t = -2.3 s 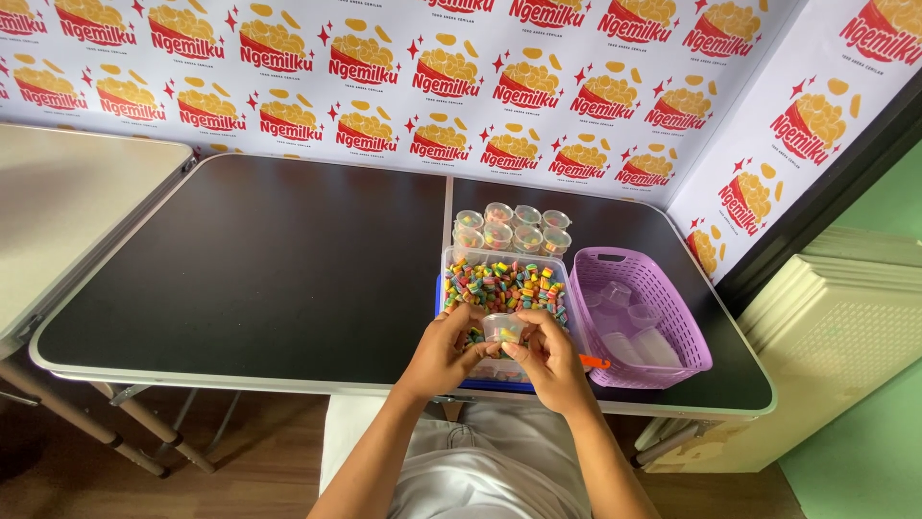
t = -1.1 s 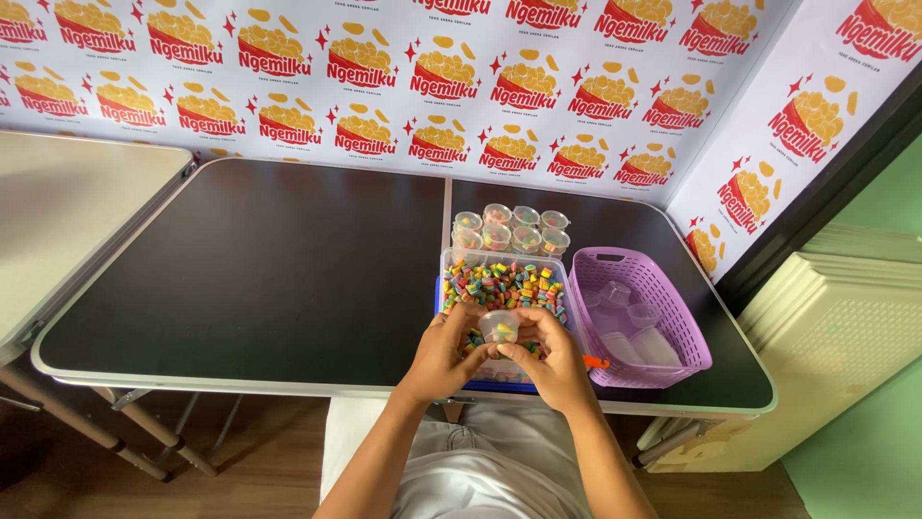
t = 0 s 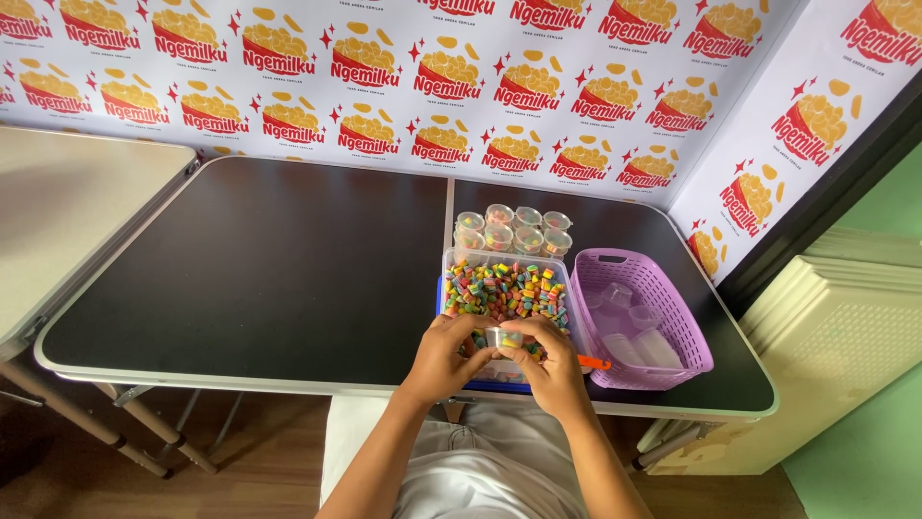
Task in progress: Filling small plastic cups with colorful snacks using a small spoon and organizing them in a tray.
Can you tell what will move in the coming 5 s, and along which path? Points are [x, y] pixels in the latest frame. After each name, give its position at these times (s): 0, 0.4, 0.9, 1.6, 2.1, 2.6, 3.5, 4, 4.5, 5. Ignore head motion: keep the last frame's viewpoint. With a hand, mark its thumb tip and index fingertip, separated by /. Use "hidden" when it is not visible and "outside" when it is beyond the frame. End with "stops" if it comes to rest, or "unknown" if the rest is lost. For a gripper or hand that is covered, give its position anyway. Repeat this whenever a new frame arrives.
small clear lidded plastic cup: [504, 339] [505, 337] [505, 335] [504, 332] [508, 335] [509, 338] [525, 312] [502, 205] [469, 211] [470, 216]
left hand: [502, 352]/[499, 327] [498, 349]/[496, 325] [499, 352]/[497, 325] [495, 343]/[497, 316] [501, 346]/[506, 322] [501, 347]/[507, 326] [463, 333]/[467, 328] [418, 340]/[423, 339] [412, 338]/[421, 339] [424, 342]/[416, 357]
right hand: [503, 344]/[500, 326] [500, 350]/[508, 318] [504, 342]/[507, 320] [507, 344]/[504, 327] [514, 346]/[514, 322] [514, 347]/[514, 326] [527, 328]/[541, 310] [504, 214]/[509, 198] [470, 217]/[469, 206] [467, 221]/[470, 212]

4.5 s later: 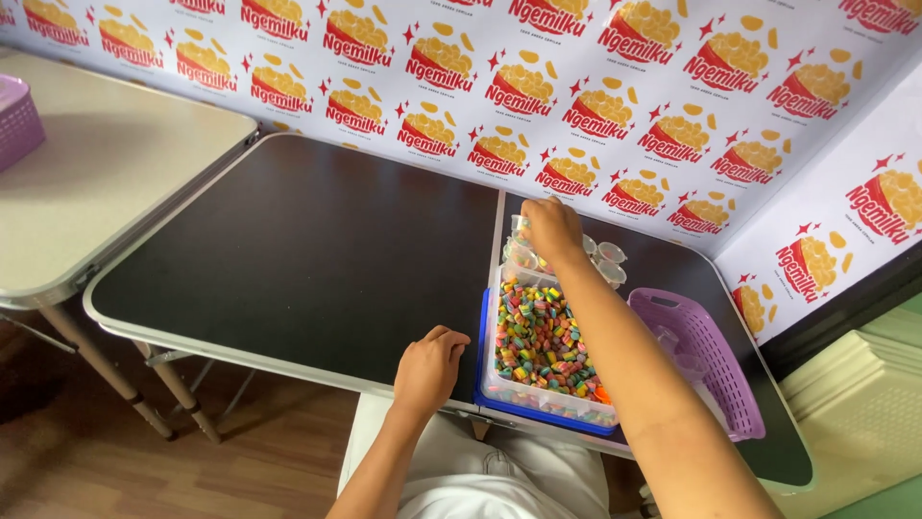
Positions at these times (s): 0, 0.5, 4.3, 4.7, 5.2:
right hand: [525, 234]/[527, 222] [522, 237]/[526, 229] [698, 289]/[698, 306] [696, 292]/[696, 307] [694, 286]/[692, 297]

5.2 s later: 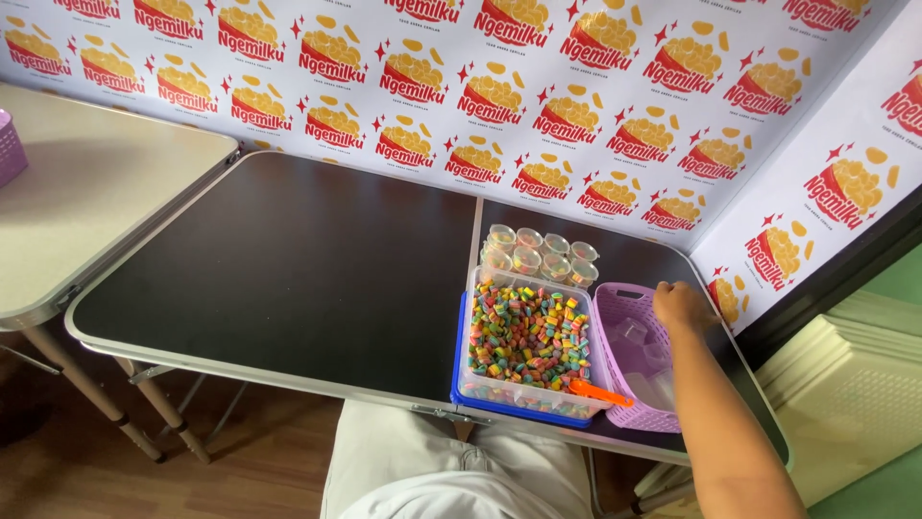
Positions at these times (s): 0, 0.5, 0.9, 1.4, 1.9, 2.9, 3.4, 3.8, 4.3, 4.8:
small clear lidded plastic cup: [655, 353] [655, 353] [658, 343] [661, 328] [665, 312] [528, 307] [491, 335] stops
small orange spoon: [598, 392] [598, 392] [598, 392] [598, 392] [598, 392] [598, 392] [598, 392] [580, 391] [592, 390] [591, 353]
right hand: [669, 283]/[670, 294] [635, 337]/[634, 330] [665, 349]/[645, 341] [659, 359]/[655, 358] [691, 314]/[682, 309] [534, 331]/[531, 313] [597, 365]/[593, 364] [571, 381]/[577, 372] [587, 392]/[588, 395] [590, 362]/[590, 358]

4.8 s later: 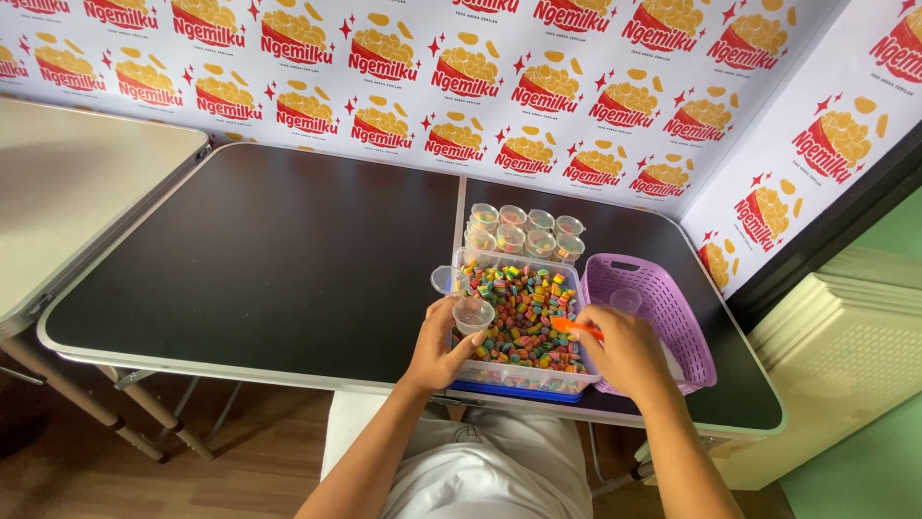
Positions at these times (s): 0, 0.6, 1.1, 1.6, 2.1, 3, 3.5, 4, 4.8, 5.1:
small orange spoon: [576, 327] [540, 333] [542, 330] [546, 328] [532, 308] [526, 320] [524, 328] stops
left hand: [485, 336]/[478, 311] [484, 335]/[478, 313] [486, 336]/[477, 314] [487, 336]/[478, 315] [486, 335]/[477, 313] [484, 334]/[477, 313] [485, 334]/[478, 312] [487, 333]/[477, 309] [486, 328]/[474, 300] [480, 328]/[466, 288]
right hand: [576, 336]/[575, 332] [540, 331]/[535, 334] [547, 330]/[538, 325] [552, 330]/[540, 322] [537, 307]/[528, 301] [530, 316]/[520, 313] [527, 320]/[516, 323] [527, 312]/[516, 315] [521, 312]/[518, 314] [521, 315]/[513, 322]

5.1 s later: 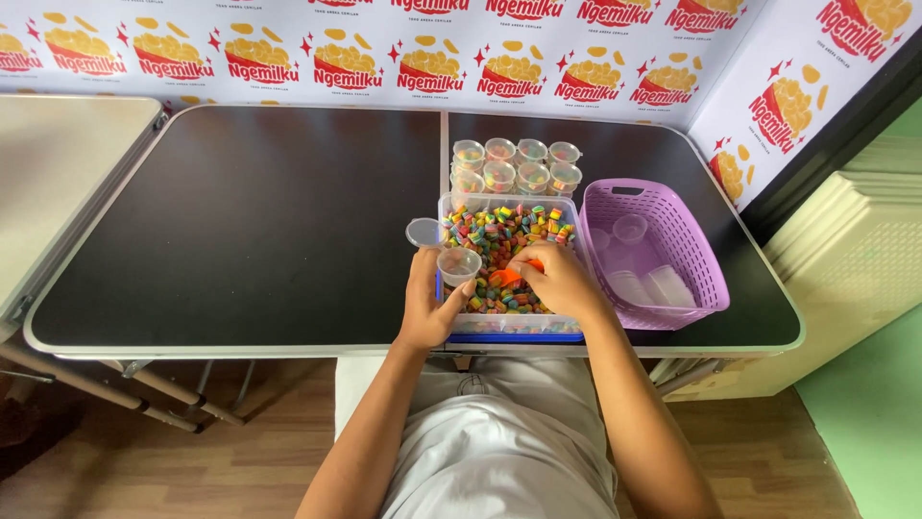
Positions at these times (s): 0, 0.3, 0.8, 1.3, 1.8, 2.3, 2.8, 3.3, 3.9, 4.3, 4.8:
small clear lidded plastic cup: [458, 267] [460, 269] [468, 274] [481, 284] [474, 276] [464, 269] stops
small orange spoon: [514, 272] [519, 272] [522, 258] [505, 276] [530, 241] [521, 263] [515, 265] [516, 273] [518, 262] [514, 271] [515, 279]
left hand: [472, 281]/[453, 240] [476, 283]/[463, 251] [482, 292]/[472, 275] [492, 310]/[483, 277] [489, 298]/[480, 264] [481, 288]/[470, 263] stops
right hand: [516, 261]/[508, 270] [521, 257]/[511, 268] [526, 243]/[516, 256] [504, 275]/[501, 275] [531, 236]/[528, 233] [523, 257]/[515, 254] [519, 263]/[508, 259] [522, 262]/[510, 265] [519, 259]/[512, 255] [513, 266]/[507, 269] [512, 277]/[506, 274]

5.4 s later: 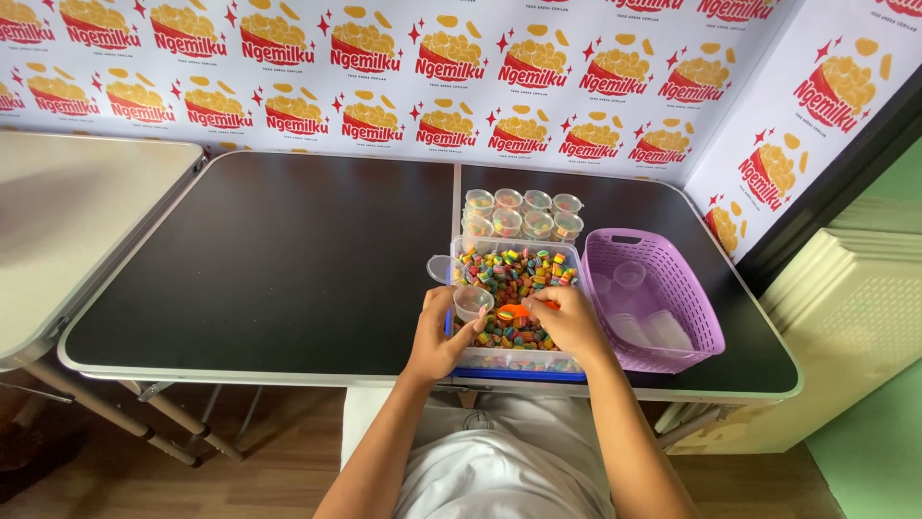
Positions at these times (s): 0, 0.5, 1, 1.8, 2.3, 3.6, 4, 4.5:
small clear lidded plastic cup: [473, 304] [481, 312] [485, 313] [469, 297] [493, 296] [479, 286] [489, 291] [499, 304]
small orange spoon: [524, 310] [515, 306] [501, 319] [533, 297] [545, 303] [517, 311] [526, 302] [521, 299]
left hand: [485, 321]/[477, 301] [494, 329]/[490, 303] [496, 337]/[491, 303] [484, 317]/[482, 291] [501, 316]/[499, 286] [487, 305]/[488, 279] [496, 312]/[494, 288] [506, 327]/[505, 301]
right hand: [527, 300]/[522, 309] [529, 295]/[515, 298] [510, 313]/[502, 311] [545, 286]/[536, 287] [541, 286]/[542, 289] [526, 296]/[515, 293] [539, 289]/[526, 283] [523, 291]/[519, 282]

